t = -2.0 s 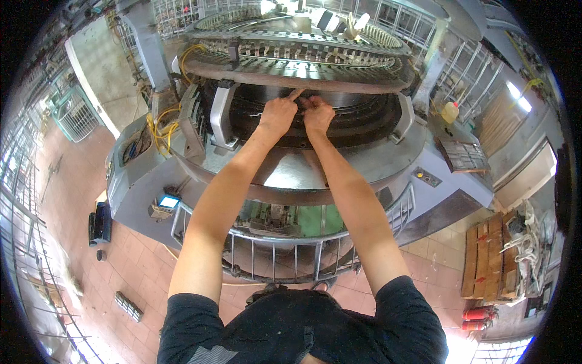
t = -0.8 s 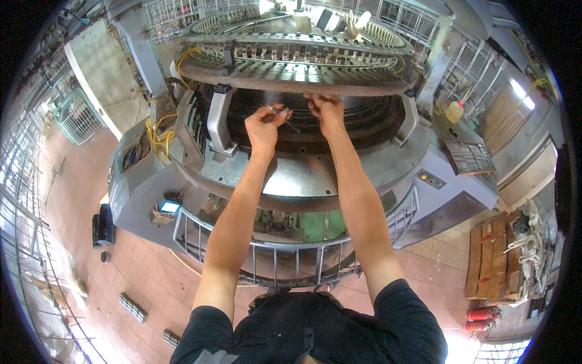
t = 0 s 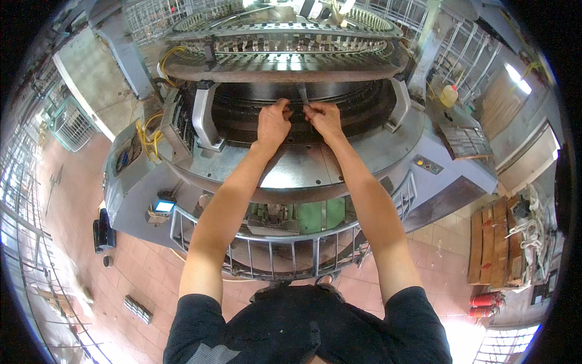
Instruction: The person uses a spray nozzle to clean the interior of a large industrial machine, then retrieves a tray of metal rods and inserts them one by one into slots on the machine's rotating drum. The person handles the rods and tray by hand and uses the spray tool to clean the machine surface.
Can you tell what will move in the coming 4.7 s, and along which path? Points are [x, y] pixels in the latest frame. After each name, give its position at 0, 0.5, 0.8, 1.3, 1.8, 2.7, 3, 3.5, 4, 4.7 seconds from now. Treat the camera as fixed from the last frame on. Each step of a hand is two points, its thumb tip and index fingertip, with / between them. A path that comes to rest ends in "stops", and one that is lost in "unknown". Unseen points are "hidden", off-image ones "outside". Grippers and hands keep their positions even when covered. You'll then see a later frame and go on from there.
left hand: [288, 113]/[287, 103] [291, 122]/[297, 110] [292, 121]/[296, 111] [291, 122]/[295, 111] [292, 123]/[295, 112] [291, 124]/[295, 113] [291, 124]/[296, 112] [291, 125]/[297, 112] [281, 114]/[289, 104] [273, 113]/[298, 87]

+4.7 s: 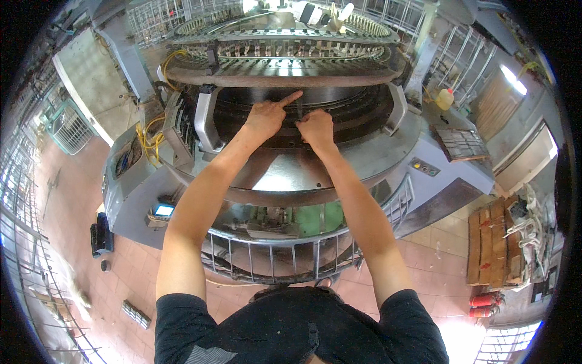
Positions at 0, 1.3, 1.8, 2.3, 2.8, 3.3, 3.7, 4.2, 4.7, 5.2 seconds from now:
bunch of thin metal needles: [299, 107] [294, 96] hidden hidden hidden hidden hidden hidden hidden hidden
left hand: [273, 118]/[298, 92] [275, 99]/[278, 92] [267, 103]/[270, 103] [263, 107]/[272, 105] [259, 109]/[273, 105] [264, 112]/[278, 105] [262, 120]/[271, 112] [263, 121]/[270, 115] stops
right hand: [299, 123]/[305, 125] [294, 98]/[302, 99] [296, 89]/[298, 95] [301, 88]/[297, 87] [297, 89]/[297, 86] [301, 88]/[299, 89] [300, 89]/[301, 90] [294, 89]/[299, 89] [296, 91]/[299, 90] [291, 92]/[296, 95]

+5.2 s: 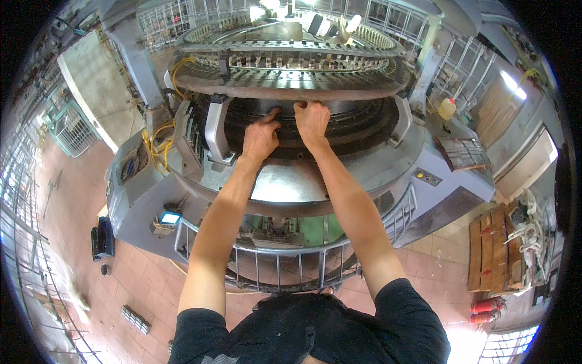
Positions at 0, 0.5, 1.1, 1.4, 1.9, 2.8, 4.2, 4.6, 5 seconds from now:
right hand: [300, 103]/[304, 106] [302, 118]/[305, 115] [303, 130]/[307, 130] [306, 110]/[307, 110] [306, 104]/[309, 105] [307, 99]/[308, 97] [302, 102]/[301, 107] [317, 99]/[316, 99] [315, 99]/[315, 97]

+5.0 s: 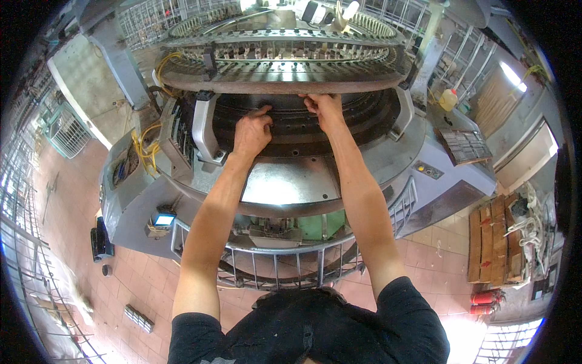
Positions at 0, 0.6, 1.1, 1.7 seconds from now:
left hand: [263, 125]/[267, 124] [274, 129]/[294, 114] [236, 149]/[257, 113] outside
right hand: [310, 91]/[310, 89] [325, 110]/[324, 107] [320, 121]/[318, 115] [247, 234]/[252, 240]

